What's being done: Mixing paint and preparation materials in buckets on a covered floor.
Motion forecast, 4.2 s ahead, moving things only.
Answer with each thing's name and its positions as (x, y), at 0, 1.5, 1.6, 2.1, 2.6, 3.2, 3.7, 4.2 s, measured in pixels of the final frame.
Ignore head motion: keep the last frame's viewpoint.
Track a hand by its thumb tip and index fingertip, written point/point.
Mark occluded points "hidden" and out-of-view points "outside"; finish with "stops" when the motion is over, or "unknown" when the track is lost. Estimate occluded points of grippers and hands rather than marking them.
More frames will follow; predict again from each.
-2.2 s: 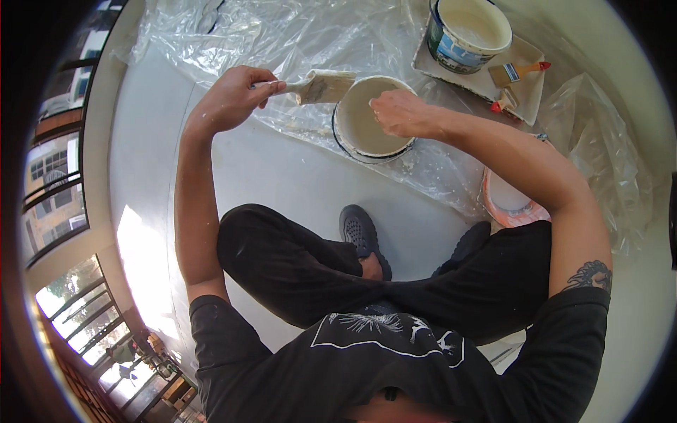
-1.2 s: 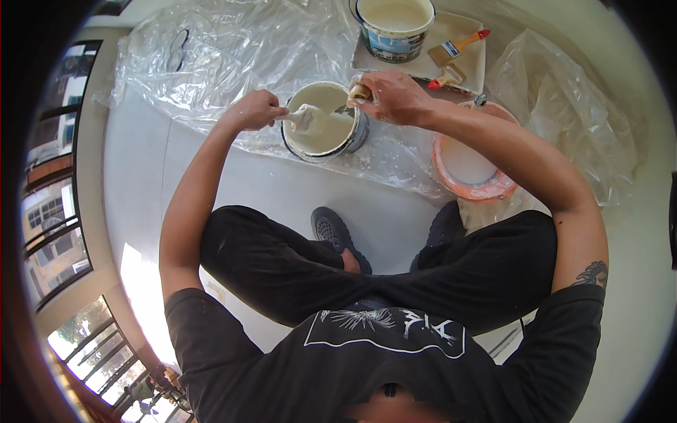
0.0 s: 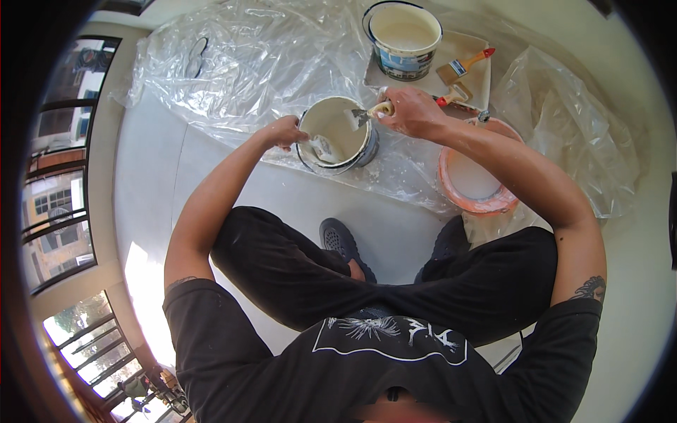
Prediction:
dark green paint bucket: (337, 135) (360, 133) (362, 132) (363, 129) (341, 127) (341, 127) (341, 127) (340, 99)
paint-covered brush with blue handle: (317, 146) (348, 137) (351, 137) (356, 131) (321, 126) (342, 104) (362, 105) (373, 73)
putty knife with wooden handle: (370, 112) (399, 127) (399, 130) (400, 123) (372, 116) (371, 97) (375, 100) (385, 77)
left hand: (310, 139)/(300, 130) (336, 126)/(318, 116) (338, 126)/(320, 115) (339, 124)/(321, 112) (321, 112)/(314, 97) (344, 96)/(336, 87) (316, 86)/(302, 82) (309, 87)/(307, 95)
right hand: (379, 116)/(383, 106) (406, 126)/(416, 113) (407, 135)/(421, 123) (409, 125)/(423, 120) (391, 124)/(399, 118) (357, 105)/(362, 96) (358, 106)/(364, 104) (367, 80)/(376, 78)

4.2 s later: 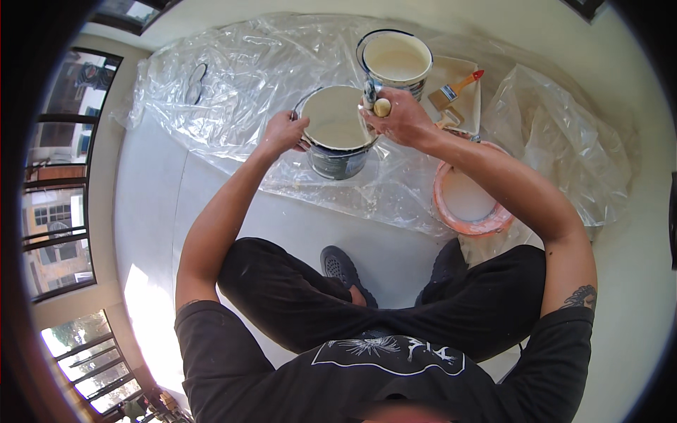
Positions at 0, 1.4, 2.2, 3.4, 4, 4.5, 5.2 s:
dark green paint bucket: (337, 132) (340, 5) hidden (359, 8) (346, 20) (320, 36) (363, 135)
paint-covered brush with blue handle: (368, 106) (400, 15) (408, 13) (413, 10) (418, 8) (431, 8) (383, 57)
putty knife with wooden handle: (380, 109) (410, 20) (427, 20) (440, 15) (445, 10) (473, 11) (415, 44)
left hand: (307, 120)/(305, 127) (367, 8)/outside outside outside (313, 3)/(305, 2) (283, 25)/(283, 30) (335, 134)/(333, 139)
right hand: (363, 112)/(371, 110) (390, 18)/(392, 18) (409, 11)/(412, 5) (420, 1)/(423, 5) (421, 0)/(426, 0) outside (393, 43)/(391, 44)

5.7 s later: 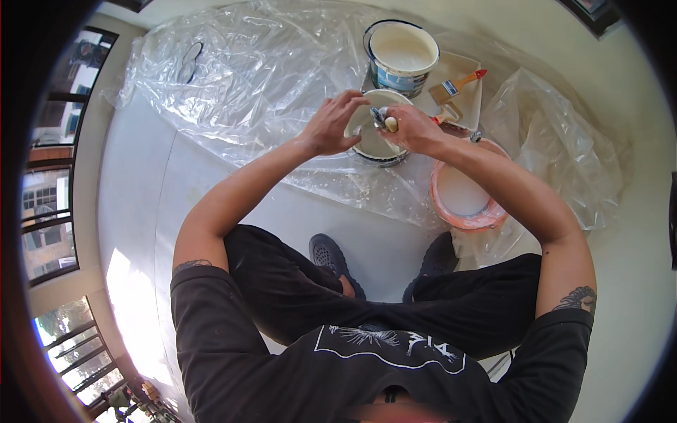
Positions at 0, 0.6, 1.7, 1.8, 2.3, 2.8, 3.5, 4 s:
paint-covered brush with blue handle: (377, 117) (365, 140) stops
putty knife with wooden handle: (390, 125) (411, 105) (415, 118) (414, 117) (412, 130) (430, 80) (403, 34) (414, 34)
left hand: (361, 132)/(363, 101) (358, 126)/(357, 119) (381, 53)/(376, 57) (378, 52)/(369, 53) (415, 26)/(410, 33) (359, 41)/(355, 42) (251, 131)/(244, 129) (265, 119)/(259, 118)
right hand: (381, 132)/(384, 122) (399, 101)/(405, 104) (407, 126)/(411, 116) (404, 126)/(406, 115) (407, 138)/(407, 126) (430, 77)/(436, 75) (400, 32)/(413, 34) (407, 33)/(421, 28)

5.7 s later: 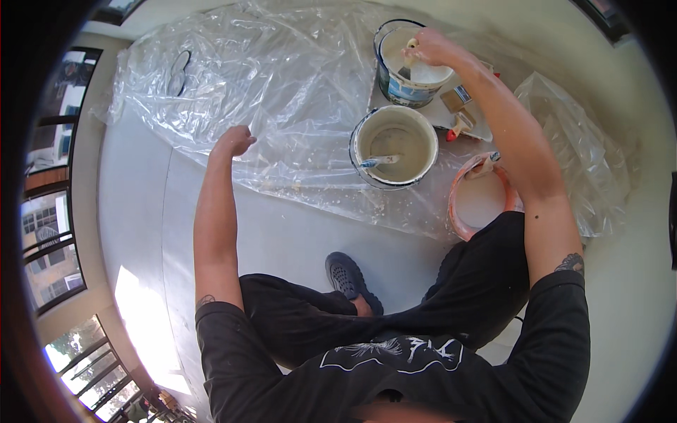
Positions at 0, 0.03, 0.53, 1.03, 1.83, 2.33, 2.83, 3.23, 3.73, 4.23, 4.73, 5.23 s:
putty knife with wooden handle: (408, 60) (410, 61) (408, 47) (409, 40) (424, 60) (411, 63) (408, 46) (424, 44) (425, 53) (425, 62) stops
right hand: (402, 54)/(417, 51) (404, 54)/(420, 52) (404, 44)/(418, 45) (405, 39)/(416, 37) (417, 52)/(429, 49) (407, 54)/(418, 56) (405, 43)/(416, 48) (417, 38)/(429, 41) (418, 43)/(431, 45) (419, 45)/(425, 48) (413, 44)/(427, 49) (421, 50)/(431, 52)

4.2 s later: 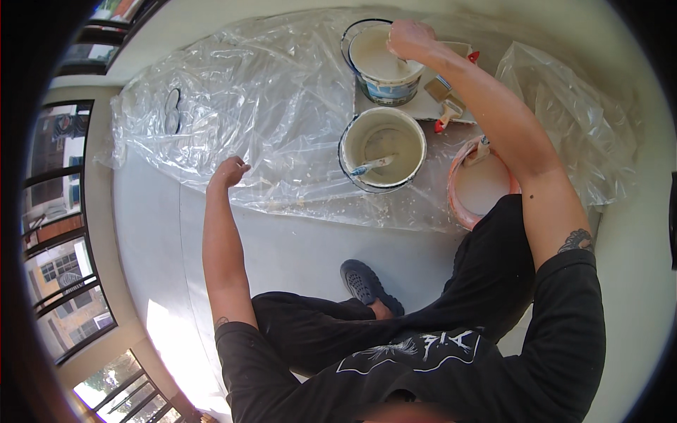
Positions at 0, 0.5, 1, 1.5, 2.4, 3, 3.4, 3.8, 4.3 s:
putty knife with wooden handle: (399, 57) (399, 58) (404, 60) (392, 63) (389, 34) (382, 35) (400, 52) (388, 61) (383, 60)
left hand: (247, 167)/(240, 165) (244, 169)/(237, 168) (244, 171)/(238, 171) (244, 170)/(238, 170) (242, 175)/(236, 175) stops
right hand: (389, 41)/(397, 43) (383, 42)/(398, 44) (392, 46)/(403, 46) (388, 55)/(395, 51) (381, 36)/(393, 38) (376, 37)/(388, 38) (384, 39)/(398, 39) (380, 58)/(393, 55) (378, 54)/(392, 52)

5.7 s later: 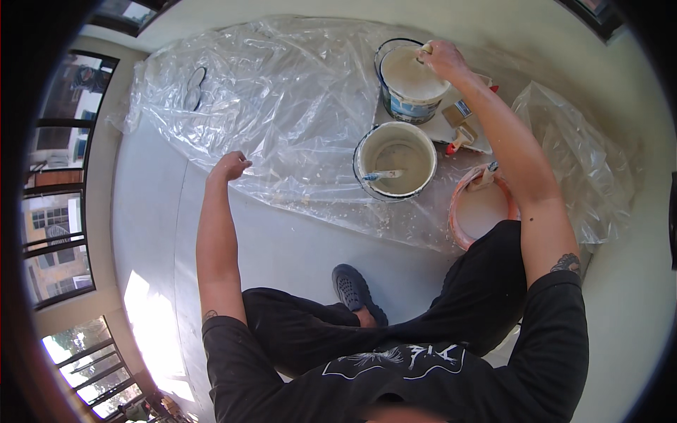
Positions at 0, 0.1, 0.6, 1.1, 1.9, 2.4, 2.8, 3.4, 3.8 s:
putty knife with wooden handle: (423, 53) (411, 63) (413, 60) (419, 53) (416, 74) (414, 75) (410, 62) (410, 70) (413, 59)
right hand: (416, 53)/(425, 57) (409, 61)/(417, 66) (407, 61)/(415, 62) (413, 53)/(422, 57) (409, 68)/(422, 67) (409, 69)/(420, 67) (407, 58)/(417, 62) (408, 66)/(418, 68) (408, 60)/(418, 62)

